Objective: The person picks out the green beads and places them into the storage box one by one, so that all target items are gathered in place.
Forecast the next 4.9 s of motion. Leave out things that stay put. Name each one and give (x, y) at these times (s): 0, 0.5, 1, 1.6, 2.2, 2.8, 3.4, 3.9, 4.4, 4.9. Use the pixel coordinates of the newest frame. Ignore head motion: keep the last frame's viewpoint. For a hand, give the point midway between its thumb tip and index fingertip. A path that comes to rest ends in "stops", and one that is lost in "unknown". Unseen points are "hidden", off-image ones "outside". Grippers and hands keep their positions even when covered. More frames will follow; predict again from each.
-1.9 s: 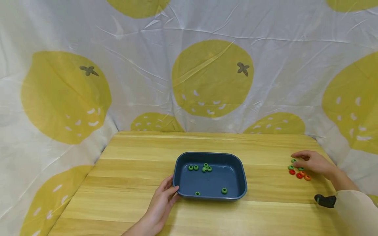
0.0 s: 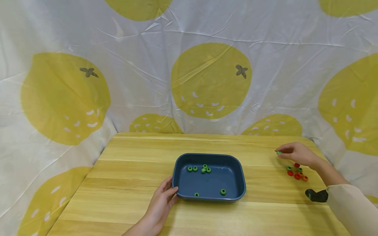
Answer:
green bead: (279, 153) (261, 150) (244, 147) (224, 149) (206, 152) (200, 168) stops
right hand: (273, 154) (256, 150) (239, 148) (219, 151) (201, 154) (197, 155) (211, 154) (224, 154) (238, 153) (252, 152)

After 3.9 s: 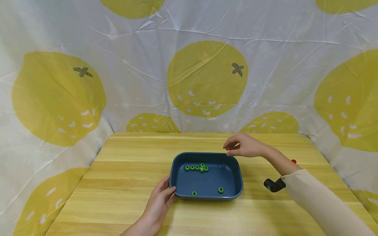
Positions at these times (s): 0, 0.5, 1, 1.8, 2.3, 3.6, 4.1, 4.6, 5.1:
green bead: (295, 167) (295, 167) (295, 167) (295, 167) (295, 167) (296, 163) (287, 158) (274, 155) (262, 153)
right hand: (221, 153) (235, 152) (249, 151) (278, 155) (289, 161) (292, 165) (283, 160) (270, 157) (258, 155)

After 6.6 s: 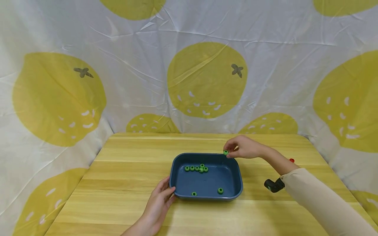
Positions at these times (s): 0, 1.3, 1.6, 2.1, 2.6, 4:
green bead: (226, 153) (196, 155) (197, 164) stops
right hand: (222, 155) (191, 158) (193, 156) (201, 156) (211, 155) (250, 153)

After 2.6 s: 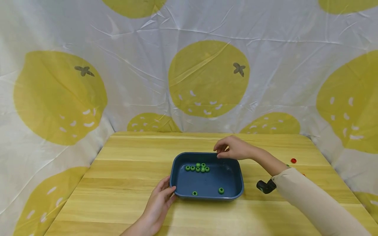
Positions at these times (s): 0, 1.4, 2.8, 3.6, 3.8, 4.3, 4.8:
green bead: (288, 166) (288, 166) (286, 165) (286, 163) (285, 160) (274, 156) (264, 154)
right hand: (212, 155) (252, 153) (282, 167) (283, 165) (281, 163) (270, 158) (260, 157)

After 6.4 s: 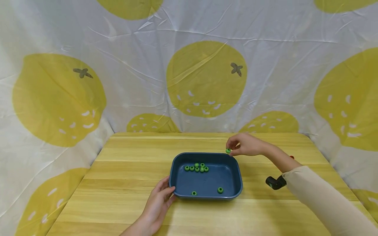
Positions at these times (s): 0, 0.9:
green bead: (228, 151) (207, 153)
right hand: (225, 154) (203, 156)

